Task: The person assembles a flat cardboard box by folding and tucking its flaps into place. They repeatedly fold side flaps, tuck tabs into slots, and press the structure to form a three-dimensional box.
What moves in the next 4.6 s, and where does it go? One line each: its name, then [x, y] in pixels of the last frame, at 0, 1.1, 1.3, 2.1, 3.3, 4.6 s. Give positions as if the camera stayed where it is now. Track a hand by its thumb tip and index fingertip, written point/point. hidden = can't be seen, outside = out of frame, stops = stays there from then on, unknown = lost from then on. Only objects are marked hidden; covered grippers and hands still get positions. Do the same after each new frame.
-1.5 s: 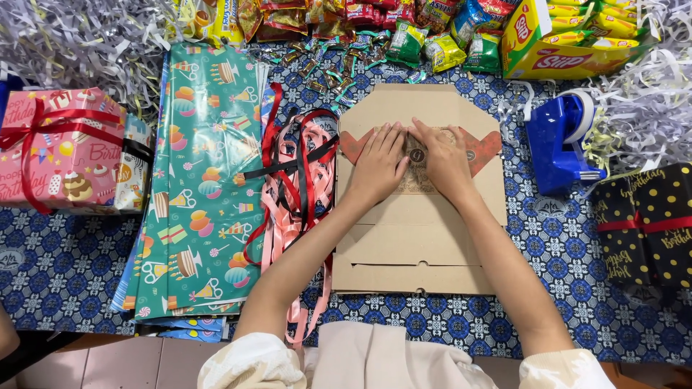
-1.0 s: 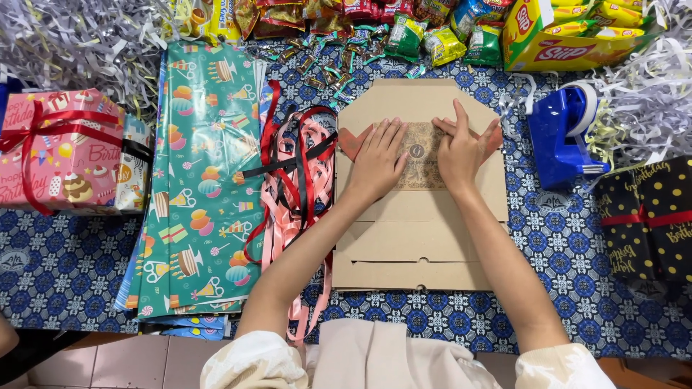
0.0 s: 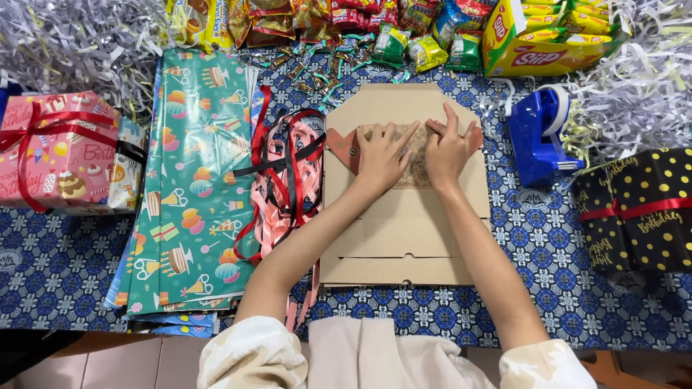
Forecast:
left hand: [410, 152]/[417, 124] [385, 147]/[395, 131] [378, 146]/[388, 133] [377, 148]/[380, 132] [372, 147]/[377, 131] [371, 144]/[370, 130]
right hand: [440, 138]/[443, 105] [439, 137]/[442, 105] [439, 137]/[442, 105] [407, 149]/[385, 122] [439, 137]/[442, 103] [427, 134]/[421, 110]

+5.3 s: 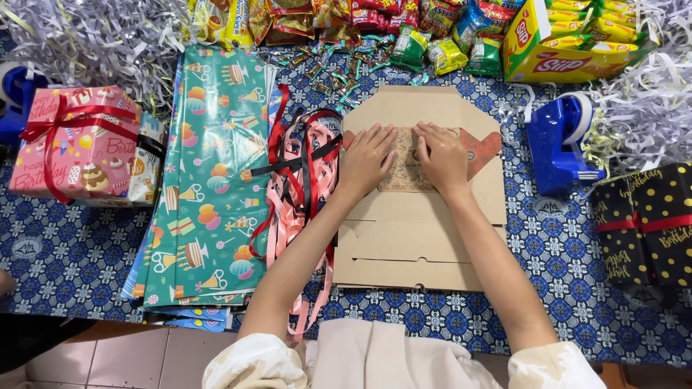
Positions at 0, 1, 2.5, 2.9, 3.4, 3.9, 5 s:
flat brown cardboard box blank with red printed flaps: [422, 185] [421, 186] [421, 189] [423, 185] [424, 173] stops
left hand: [395, 152]/[396, 132] [396, 153]/[390, 123] [384, 148]/[393, 122] [382, 165]/[386, 136] [397, 161]/[388, 134] [409, 136]/[418, 134] [437, 140]/[432, 115]
right hand: [419, 138]/[413, 130] [396, 158]/[393, 131] [379, 215]/[385, 212] [414, 199]/[420, 175] [419, 147]/[432, 122] [420, 149]/[428, 124] [451, 139]/[471, 111]

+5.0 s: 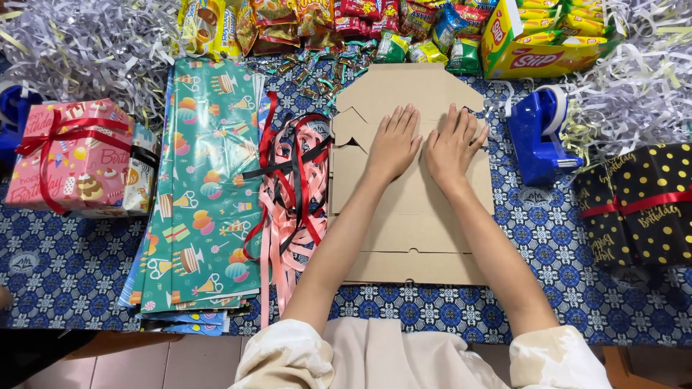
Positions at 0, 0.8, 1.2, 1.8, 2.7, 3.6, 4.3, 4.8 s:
left hand: [422, 137]/[416, 113] [421, 137]/[414, 110] [435, 129]/[436, 103] [432, 109]/[439, 105] [434, 129]/[435, 110] [434, 130]/[436, 110] [440, 129]/[436, 108] [440, 129]/[436, 107]
right hand: [436, 135]/[453, 107] [437, 120]/[451, 104] [445, 118]/[446, 116] [474, 110]/[470, 100] [486, 140]/[492, 142] [442, 165]/[435, 169] [486, 201]/[474, 224] [433, 217]/[442, 222]

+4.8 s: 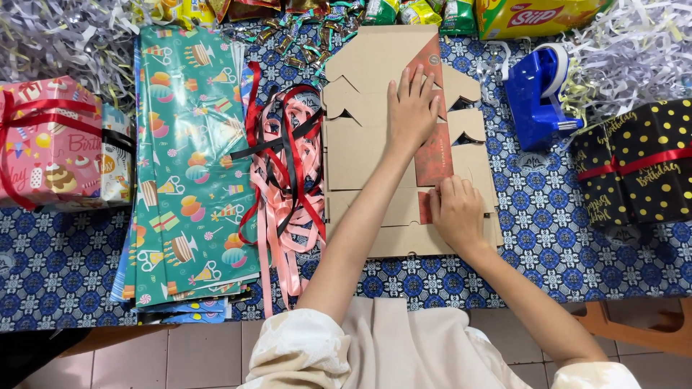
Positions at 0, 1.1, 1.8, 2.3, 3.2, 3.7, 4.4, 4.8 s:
left hand: [436, 96]/[432, 72] [438, 98]/[440, 77] [446, 90]/[438, 64] [445, 82]/[437, 55] [446, 70]/[440, 46] [443, 69]/[438, 40] [444, 95]/[438, 63] [444, 107]/[436, 76]
right hand: [434, 189]/[443, 194] [419, 161]/[439, 133] [423, 159]/[441, 130] [424, 159]/[442, 129] [426, 159]/[444, 127] [426, 159]/[444, 127] [424, 160]/[443, 128] [419, 161]/[443, 129]

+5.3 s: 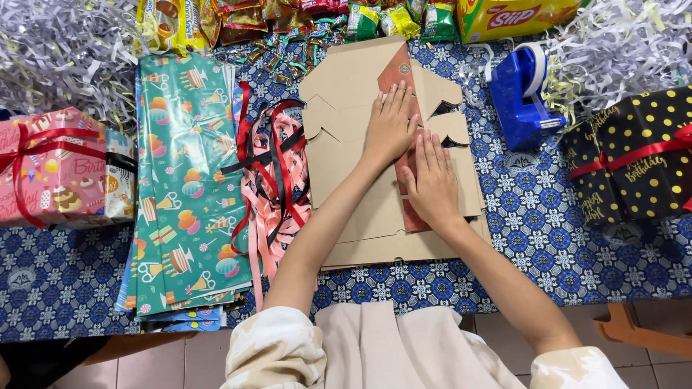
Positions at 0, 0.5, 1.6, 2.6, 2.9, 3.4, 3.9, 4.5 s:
left hand: [418, 117]/[410, 89] [418, 117]/[410, 88] [298, 113]/[306, 89] [340, 82]/[352, 67] [340, 82]/[352, 67] [339, 83]/[351, 67] [376, 89]/[384, 78] [312, 82]/[299, 73]
right hand: [401, 169]/[418, 137] [387, 181]/[407, 149] [295, 129]/[297, 99] [376, 84]/[381, 56] [393, 74]/[401, 51] [419, 69]/[416, 54] [388, 81]/[377, 60] [374, 93]/[370, 74]

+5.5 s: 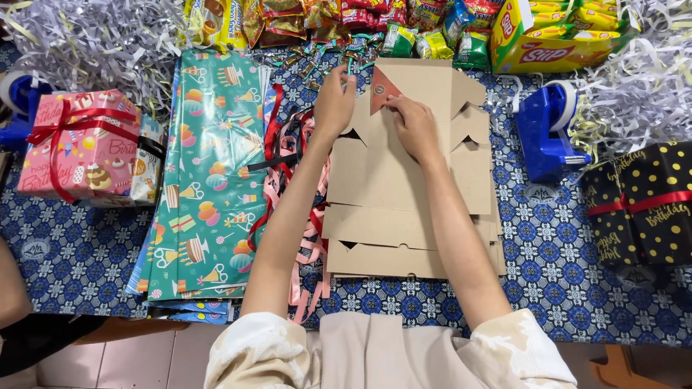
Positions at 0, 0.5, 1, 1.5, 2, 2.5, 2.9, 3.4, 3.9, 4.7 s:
left hand: [353, 74]/[346, 67] [353, 98]/[341, 87] [370, 132]/[379, 113] [343, 131]/[341, 128] [342, 153]/[344, 134] [377, 186]/[389, 153] [376, 186]/[384, 159] [335, 217]/[319, 219] [350, 201]/[348, 207] [378, 223]/[380, 191]
right hand: [398, 115]/[385, 103] [397, 114]/[388, 103] [403, 100]/[391, 96] [387, 122]/[390, 97] [387, 121]/[391, 96] [388, 122]/[390, 97] [391, 126]/[384, 104] [393, 122]/[385, 104] [393, 121]/[383, 103] [388, 124]/[378, 101]

